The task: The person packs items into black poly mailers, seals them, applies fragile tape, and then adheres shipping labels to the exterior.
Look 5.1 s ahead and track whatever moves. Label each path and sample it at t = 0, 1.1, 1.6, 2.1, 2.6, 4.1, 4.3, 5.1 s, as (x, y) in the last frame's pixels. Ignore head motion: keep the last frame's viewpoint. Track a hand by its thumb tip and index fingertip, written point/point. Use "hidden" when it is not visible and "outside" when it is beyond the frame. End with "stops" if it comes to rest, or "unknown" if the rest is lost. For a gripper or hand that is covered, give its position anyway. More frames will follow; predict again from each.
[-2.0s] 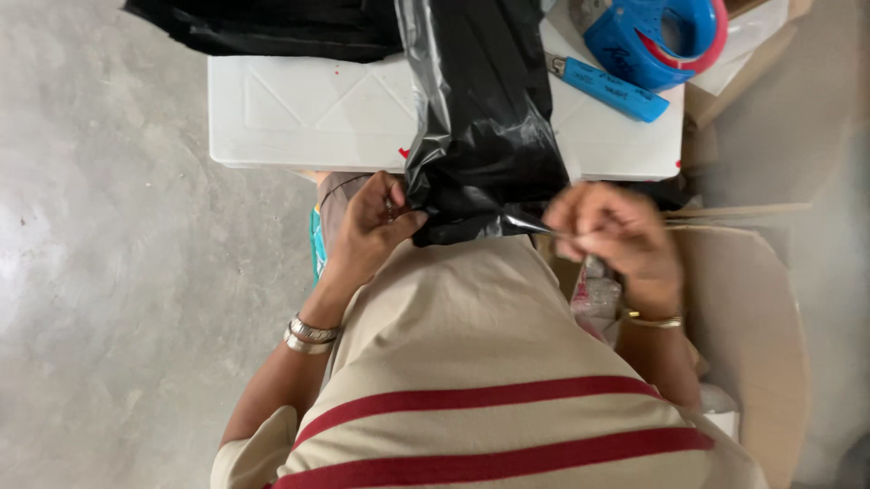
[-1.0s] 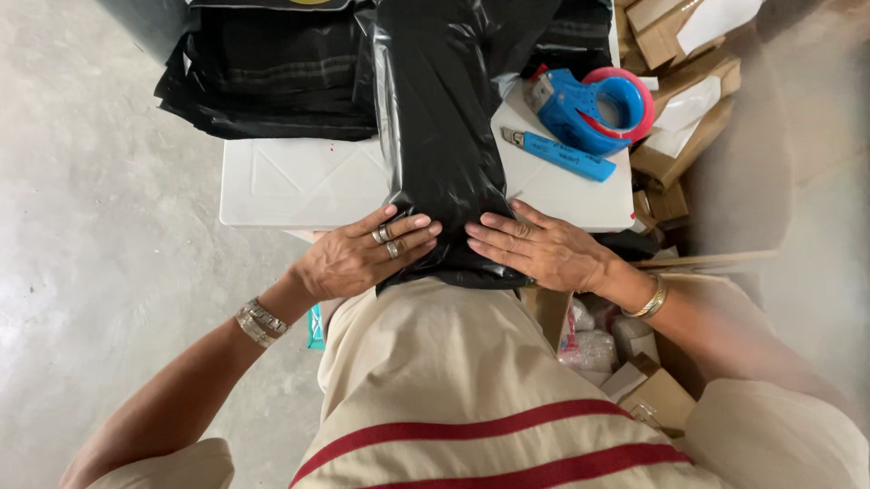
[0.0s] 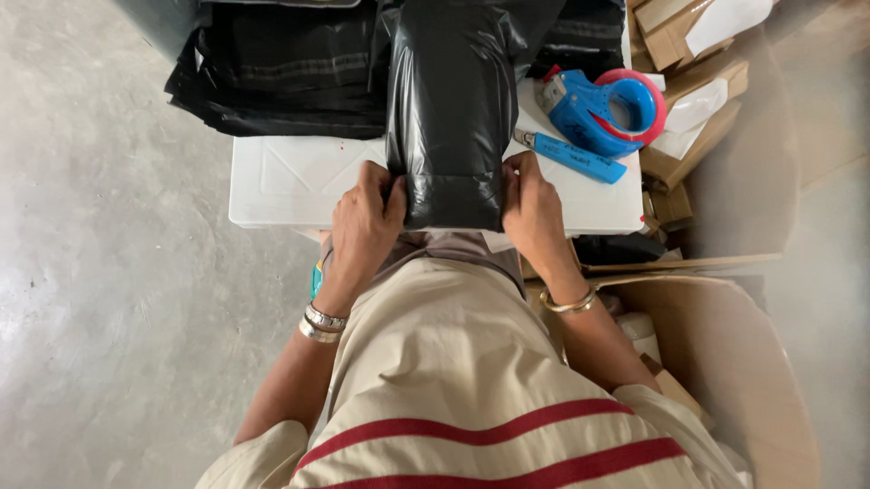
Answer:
filled black poly mailer: (453, 120) (425, 94) (375, 117) (366, 83) (339, 92) (408, 86) (395, 78) (407, 137)
blue tape dispenser with red fragile tape: (602, 110) (597, 119) (540, 117) (409, 146) (517, 211) (487, 217) (494, 212) (602, 110)
left hand: (399, 181)/(381, 187) (426, 213)/(406, 176) (437, 215)/(414, 186) (439, 214)/(418, 180) (389, 184)/(347, 159) (422, 215)/(447, 168) (406, 201)/(427, 163) (315, 139)/(327, 111)
right hand: (508, 171)/(510, 171) (616, 167)/(611, 99) (641, 81)/(609, 40) (452, 104)/(430, 78) (584, 222)/(566, 178) (489, 235)/(492, 201) (479, 222)/(482, 187) (591, 223)/(588, 212)

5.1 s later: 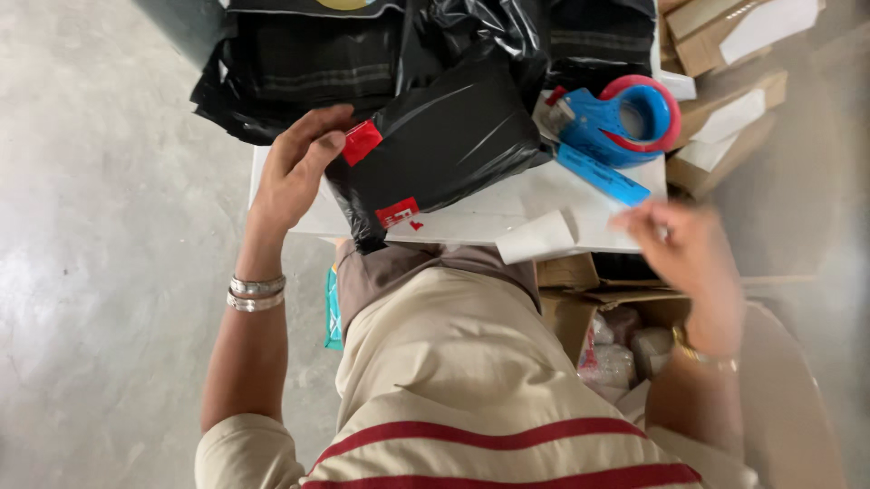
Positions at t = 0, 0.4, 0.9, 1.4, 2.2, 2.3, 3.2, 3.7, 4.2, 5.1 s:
filled black poly mailer: (438, 143) (488, 122) (405, 179) (405, 179) (405, 179) (405, 179) (405, 179) (461, 150) (449, 159) (400, 257)
white shipping label: (536, 238) (542, 247) (548, 128) (462, 116) (544, 124) (577, 109) (533, 128) (434, 137) (373, 139) (430, 277)
translucent label backing sheet: hidden hidden hidden hidden hidden hidden hidden (525, 61) (511, 23) (568, 181)
left hand: (340, 137)/(351, 107) (474, 177)/(441, 93) (505, 208)/(509, 153) (440, 141)/(449, 116) (510, 181)/(484, 109) (522, 206)/(536, 160) (408, 158)/(426, 155) (380, 203)/(392, 195) (487, 148)/(479, 88) (388, 251)/(334, 118)
right hand: (618, 228)/(615, 216) (561, 265)/(554, 253) (540, 184)/(556, 188) (538, 187)/(538, 174) (533, 207)/(536, 204) (537, 200)/(540, 197) (570, 144)/(571, 124) (592, 33)/(585, 8) (460, 78)/(471, 40) (628, 147)/(593, 164)

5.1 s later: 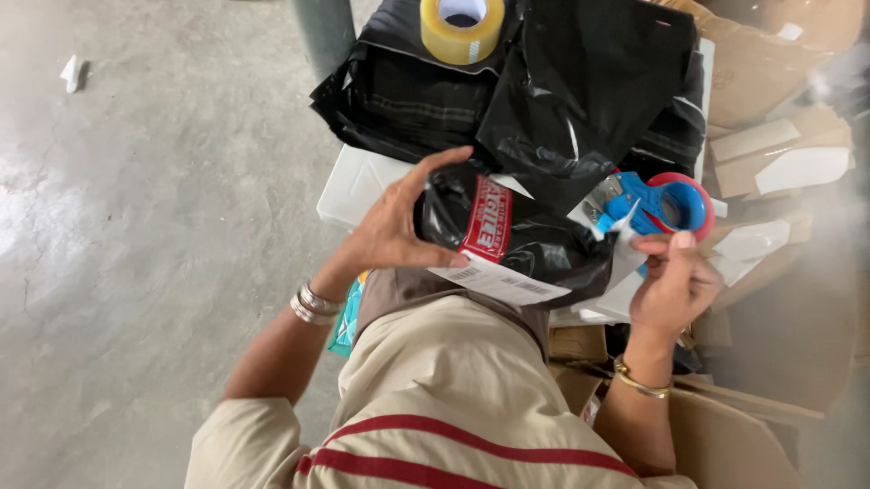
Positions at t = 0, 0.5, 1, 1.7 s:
translucent label backing sheet: (618, 251) (590, 242) (579, 320) hidden
left hand: (461, 257)/(455, 141) (310, 117)/(247, 52) (570, 288)/(579, 283) (584, 342)/(601, 335)
right hand: (680, 235)/(645, 243) (650, 225)/(631, 229) (610, 311)/(625, 283) (710, 386)/(710, 386)

